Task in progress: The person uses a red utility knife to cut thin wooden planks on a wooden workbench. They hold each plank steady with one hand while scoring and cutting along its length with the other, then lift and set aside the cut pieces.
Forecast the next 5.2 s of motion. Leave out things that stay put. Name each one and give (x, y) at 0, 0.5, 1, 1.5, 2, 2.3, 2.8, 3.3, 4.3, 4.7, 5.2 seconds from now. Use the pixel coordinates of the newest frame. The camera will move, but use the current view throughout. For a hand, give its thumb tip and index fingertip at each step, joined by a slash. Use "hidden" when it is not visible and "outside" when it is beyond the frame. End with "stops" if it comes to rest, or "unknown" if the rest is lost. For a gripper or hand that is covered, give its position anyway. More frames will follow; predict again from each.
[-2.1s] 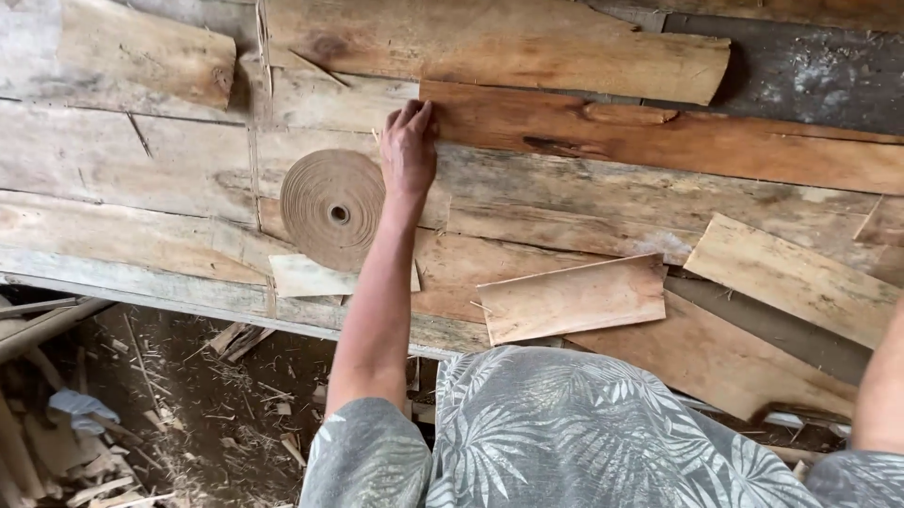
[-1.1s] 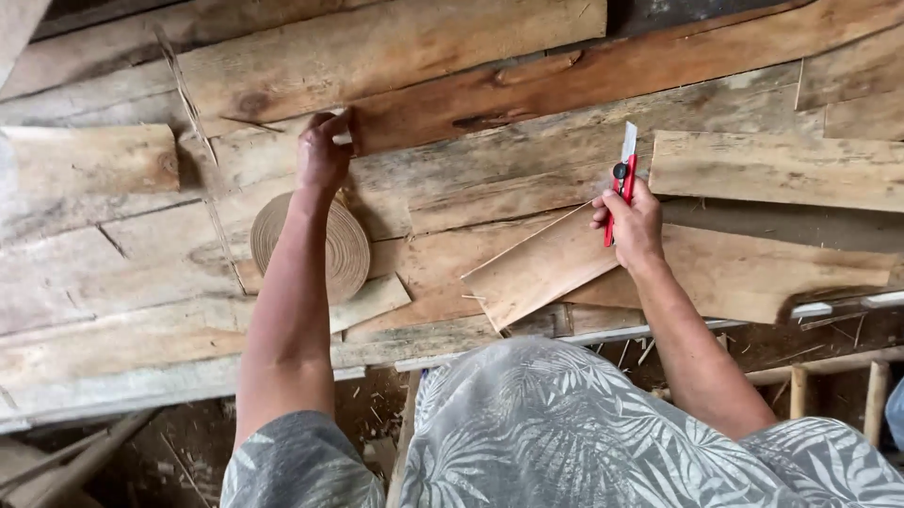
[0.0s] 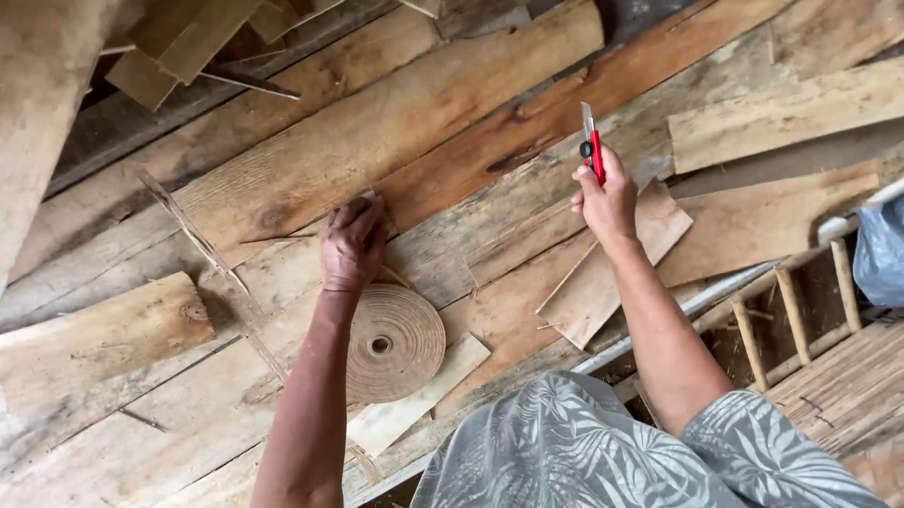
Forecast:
red utility knife: (593, 147) (569, 154) (402, 223) (390, 217) (402, 232) (410, 249) (419, 247) (396, 222) (412, 251) (418, 255) (393, 220)
left hand: (390, 223)/(383, 200) (360, 206)/(353, 197) (380, 224)/(355, 193) (378, 221)/(361, 202) (377, 220)/(363, 201) (377, 222)/(362, 202) stops
right hand: (584, 165)/(588, 145) (565, 178)/(570, 150) (415, 245)/(402, 208) (410, 247)/(394, 205) (425, 265)/(409, 223) (437, 283)/(416, 240) (436, 272)/(423, 230) (413, 242)/(396, 206) (431, 279)/(413, 238) (435, 276)/(420, 238) (409, 239)/(392, 203)

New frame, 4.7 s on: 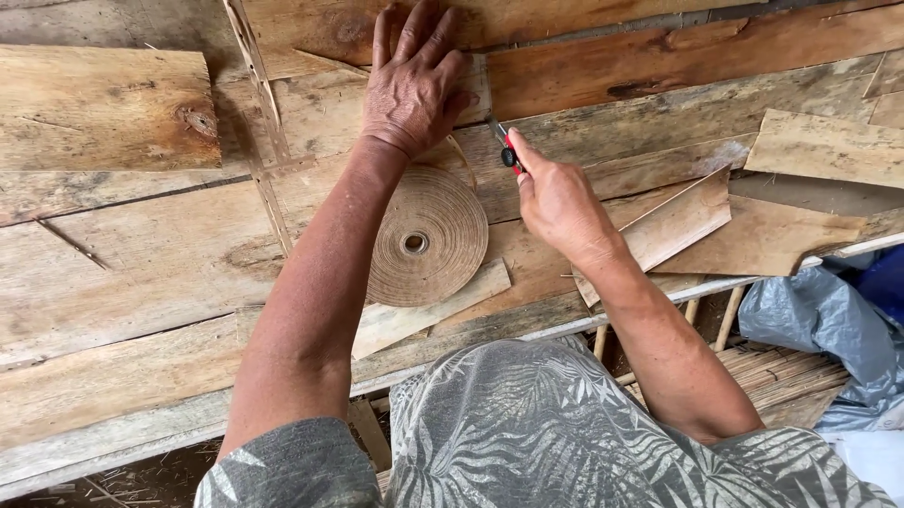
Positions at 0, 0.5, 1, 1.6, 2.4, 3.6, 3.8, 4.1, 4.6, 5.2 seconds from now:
red utility knife: (510, 151) (501, 98) (500, 115) (510, 150) (533, 119) outside outside (570, 74) (606, 32) (606, 24)
long reddish-brown wooden plank: (791, 38) (791, 38) (791, 38) (791, 38) (791, 38) outside outside outside stops
left hand: (465, 102)/(459, 66) (466, 103)/(461, 65) (470, 102)/(456, 71) (467, 95)/(457, 66) (466, 108)/(452, 60) (477, 108)/(467, 55) (473, 107)/(469, 55) (473, 99)/(476, 62) (474, 97)/(476, 70) (476, 104)/(474, 79)
right hand: (522, 182)/(518, 132) (512, 127)/(508, 76) (508, 146)/(508, 92) (527, 179)/(518, 134) (546, 156)/(551, 154) unknown

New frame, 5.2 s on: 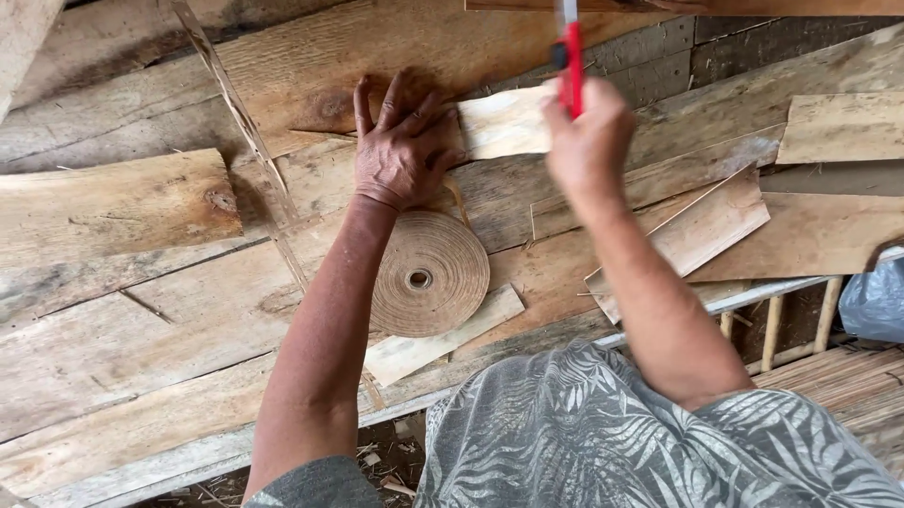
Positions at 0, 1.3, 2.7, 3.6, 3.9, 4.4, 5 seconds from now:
red utility knife: (571, 59) (494, 94) (775, 331) (862, 143) (901, 23) outside (873, 94)
long reddish-brown wooden plank: (777, 6) (777, 6) (777, 6) (777, 6) (777, 6) outside outside
small pale wood offcut: (508, 121) (578, 264) stops
left hand: (461, 148)/(456, 126) (455, 147)/(440, 103) (507, 135)/(510, 112) (561, 81)/(556, 91) (527, 268)/(522, 286) (530, 290)/(526, 324) (523, 128)/(508, 142)
right hand: (546, 103)/(552, 108) (482, 121)/(502, 107) (749, 332)/(749, 329) (836, 155)/(837, 161) (853, 24)/(861, 25) (835, 5)/outside (901, 52)/outside

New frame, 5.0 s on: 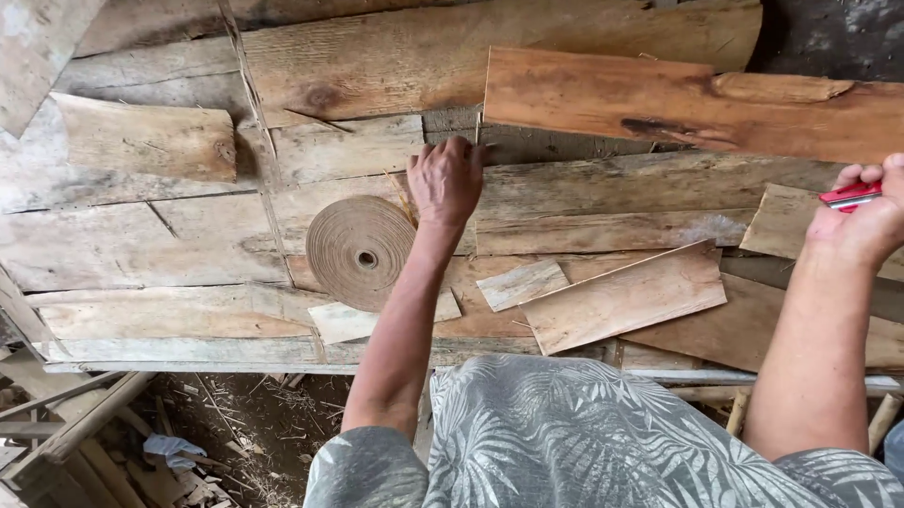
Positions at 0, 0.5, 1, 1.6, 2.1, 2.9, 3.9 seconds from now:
red utility knife: (856, 195) (864, 205) (898, 210) (865, 190) (841, 153) (832, 120) outside
long reddish-brown wooden plank: (862, 121) (874, 128) outside (854, 123) (781, 107) (707, 123) (648, 86)
left hand: (478, 145)/(466, 155) (464, 149)/(468, 158) (416, 139)/(417, 143) (391, 172)/(390, 165) (435, 154)/(426, 137) (424, 166)/(431, 125) (445, 154)/(427, 116)
right hand: (894, 158)/(901, 162) (903, 179)/outside outside (880, 152)/(899, 154) (811, 140)/(841, 135) (770, 137)/(790, 138) (889, 261)/(897, 257)

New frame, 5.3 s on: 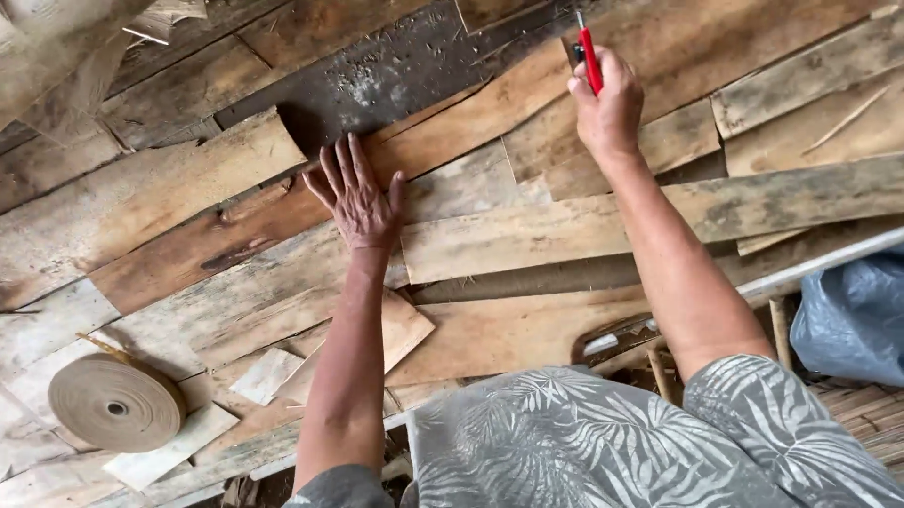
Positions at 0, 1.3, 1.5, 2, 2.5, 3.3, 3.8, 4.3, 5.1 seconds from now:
red utility knife: (588, 55) (589, 50) (591, 47) (584, 49) (543, 109) (509, 121) (503, 126) (512, 126) (664, 118)
left hand: (403, 172)/(351, 139) (454, 133)/(418, 92) (453, 133)/(422, 92) (459, 131)/(446, 91) (465, 132)/(451, 91) (467, 136)/(458, 97) (469, 136)/(463, 100) (476, 141)/(462, 100) (483, 142)/(468, 96)
right hand: (576, 81)/(582, 66) (569, 74)/(576, 65) (570, 75)/(576, 68) (567, 75)/(574, 66) (546, 126)/(547, 100) (519, 151)/(518, 106) (517, 156)/(510, 110) (521, 156)/(520, 110) (646, 140)/(667, 110)

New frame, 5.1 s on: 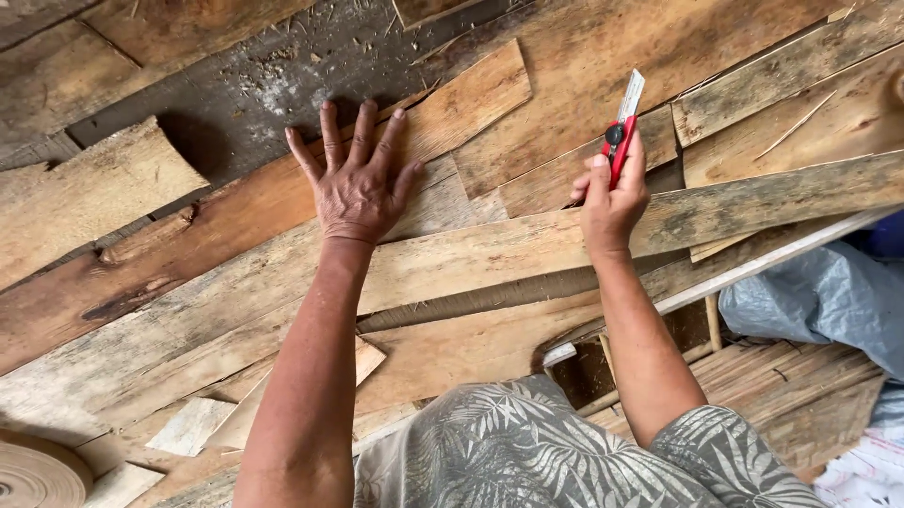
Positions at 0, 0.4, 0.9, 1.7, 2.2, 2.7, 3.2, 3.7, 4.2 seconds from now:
left hand: (424, 164)/(403, 108) (423, 162)/(403, 108) (415, 159)/(401, 110) (417, 159)/(400, 113) (418, 160)/(403, 113) (415, 156)/(385, 103) (414, 155)/(386, 105) (412, 154)/(390, 104) (413, 148)/(396, 107)
right hand: (600, 159)/(622, 127) (610, 152)/(623, 133) (613, 160)/(622, 145) (615, 158)/(614, 150) stops

